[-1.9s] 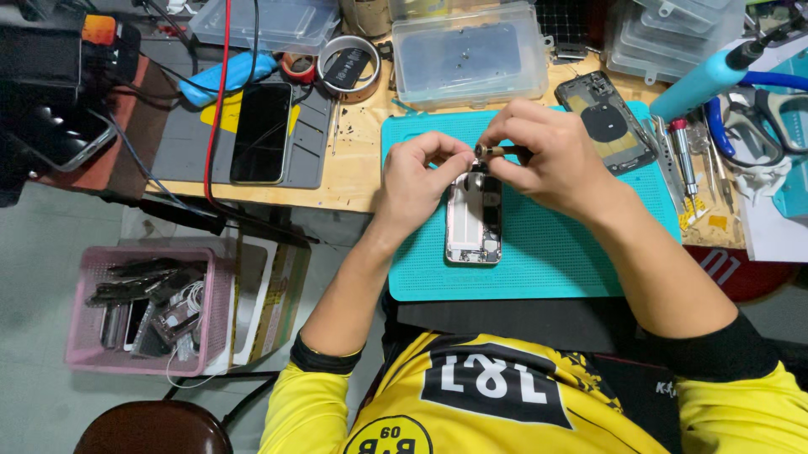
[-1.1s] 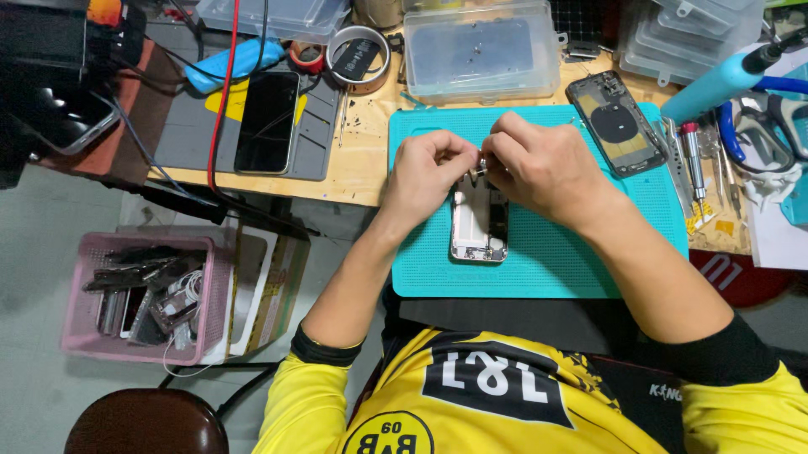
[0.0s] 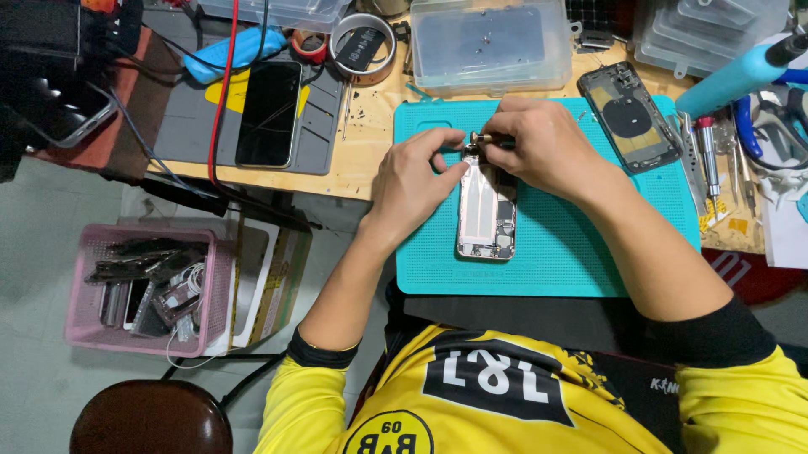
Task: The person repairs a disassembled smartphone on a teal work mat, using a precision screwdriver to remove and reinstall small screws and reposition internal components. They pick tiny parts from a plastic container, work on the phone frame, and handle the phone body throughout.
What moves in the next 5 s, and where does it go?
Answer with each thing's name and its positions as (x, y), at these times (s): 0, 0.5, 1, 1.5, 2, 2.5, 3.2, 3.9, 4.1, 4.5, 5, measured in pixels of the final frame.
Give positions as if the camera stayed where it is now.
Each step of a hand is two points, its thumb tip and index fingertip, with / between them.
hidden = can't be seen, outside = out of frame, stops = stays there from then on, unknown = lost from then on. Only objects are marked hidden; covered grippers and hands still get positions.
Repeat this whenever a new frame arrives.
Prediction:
brass precision screwdriver: (497, 139) (533, 118) (501, 139) (496, 139) (527, 122) (530, 119) (561, 84) (598, 50) (563, 25) (508, 11) (584, 65)
left hand: (464, 166)/(459, 136) (475, 165)/(470, 134) (475, 171)/(468, 135) (475, 172)/(466, 151) (475, 169)/(473, 156) (471, 167)/(469, 147) (472, 168)/(472, 156) (473, 161)/(471, 147) (455, 124)/(450, 95) (438, 85)/(430, 53) (495, 124)/(489, 101)
right hand: (487, 149)/(489, 135) (523, 125)/(526, 111) (490, 150)/(492, 134) (489, 151)/(491, 135) (514, 127)/(509, 113) (514, 120)/(515, 114) (544, 82)/(526, 107) (608, 29)/(579, 44) (532, 29)/(538, 17) (475, 14)/(481, 4) (570, 73)/(583, 45)

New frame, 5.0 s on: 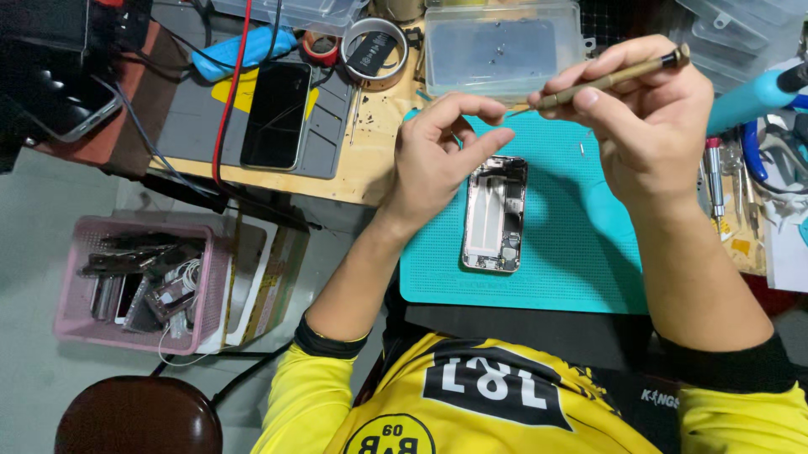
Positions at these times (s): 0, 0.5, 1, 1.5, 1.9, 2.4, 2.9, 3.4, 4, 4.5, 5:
brass precision screwdriver: (600, 83) (634, 116) (640, 127) (638, 131) (650, 132) (650, 133) (580, 126) (524, 122) (508, 134) (503, 132) (509, 130)
left hand: (506, 136)/(500, 113) (531, 152)/(523, 145) (532, 153)/(528, 146) (534, 148)/(529, 144) (547, 151)/(543, 146) (548, 150)/(543, 145) (468, 164)/(464, 147) (478, 187)/(472, 163) (482, 182)/(469, 160) (480, 180)/(470, 157) (478, 177)/(469, 164)
right hand: (585, 90)/(599, 64) (615, 126)/(632, 101) (610, 135)/(633, 113) (604, 140)/(625, 125) (617, 140)/(636, 125) (621, 138)/(638, 126) (556, 136)/(572, 117) (515, 138)/(533, 74) (501, 149)/(505, 90) (500, 148)/(497, 90) (503, 146)/(504, 88)

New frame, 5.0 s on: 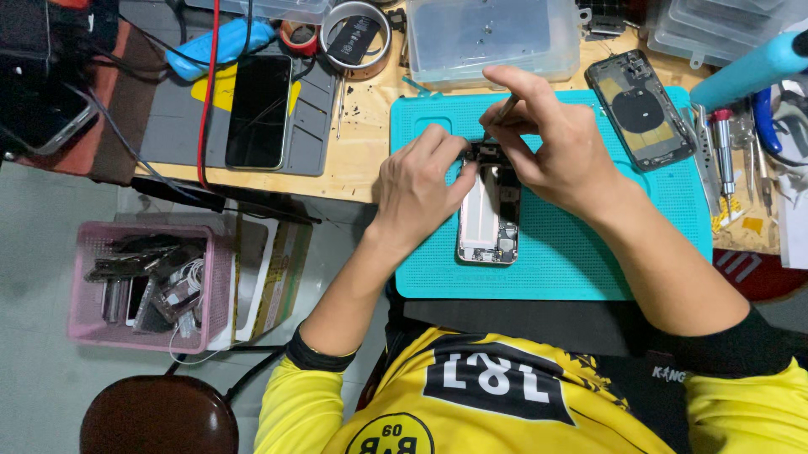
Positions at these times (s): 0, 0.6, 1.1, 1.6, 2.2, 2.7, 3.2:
brass precision screwdriver: (501, 113) (490, 117) (486, 119) (485, 120) (479, 118) (488, 112) (489, 112)
left hand: (472, 164)/(461, 151) (471, 167)/(456, 157) (476, 182)/(465, 179) (476, 184)/(469, 187) stops
right hand: (496, 130)/(492, 68) (485, 136)/(477, 74) (483, 136)/(471, 77) (479, 135)/(470, 82) (469, 131)/(461, 83) (475, 128)/(475, 80) (477, 125)/(473, 83)

